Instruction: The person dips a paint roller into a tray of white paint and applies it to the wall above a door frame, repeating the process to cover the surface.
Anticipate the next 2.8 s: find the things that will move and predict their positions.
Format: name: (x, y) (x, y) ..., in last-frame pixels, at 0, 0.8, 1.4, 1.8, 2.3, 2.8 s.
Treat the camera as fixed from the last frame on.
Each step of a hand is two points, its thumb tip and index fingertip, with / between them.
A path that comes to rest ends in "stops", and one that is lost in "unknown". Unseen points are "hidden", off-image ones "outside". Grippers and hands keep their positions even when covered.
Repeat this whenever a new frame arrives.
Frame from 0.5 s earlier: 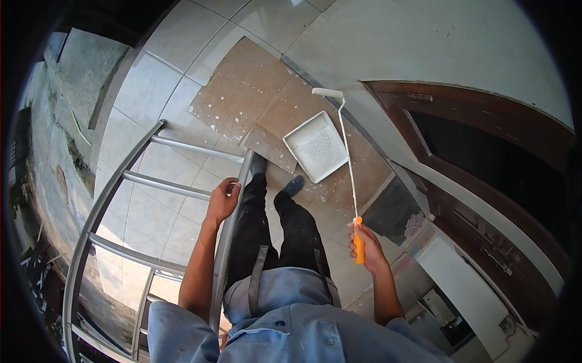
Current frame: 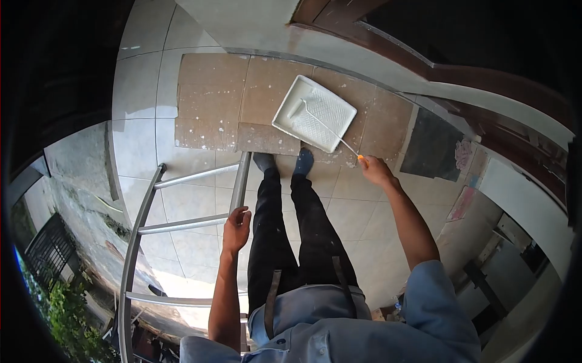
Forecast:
paint roller with orange handle: (331, 131) (342, 129) (349, 137) (351, 141) (352, 169) (289, 112)
left hand: (248, 213)/(246, 208) (275, 236)/(271, 231) (280, 238)/(275, 232) (280, 240)/(275, 235) (281, 244)/(276, 236) (213, 230)/(212, 219)
right hand: (361, 160)/(366, 164) (367, 149)/(370, 154) (372, 162)/(374, 166) (376, 171)/(376, 174) (359, 202)/(356, 211) (297, 144)/(289, 160)

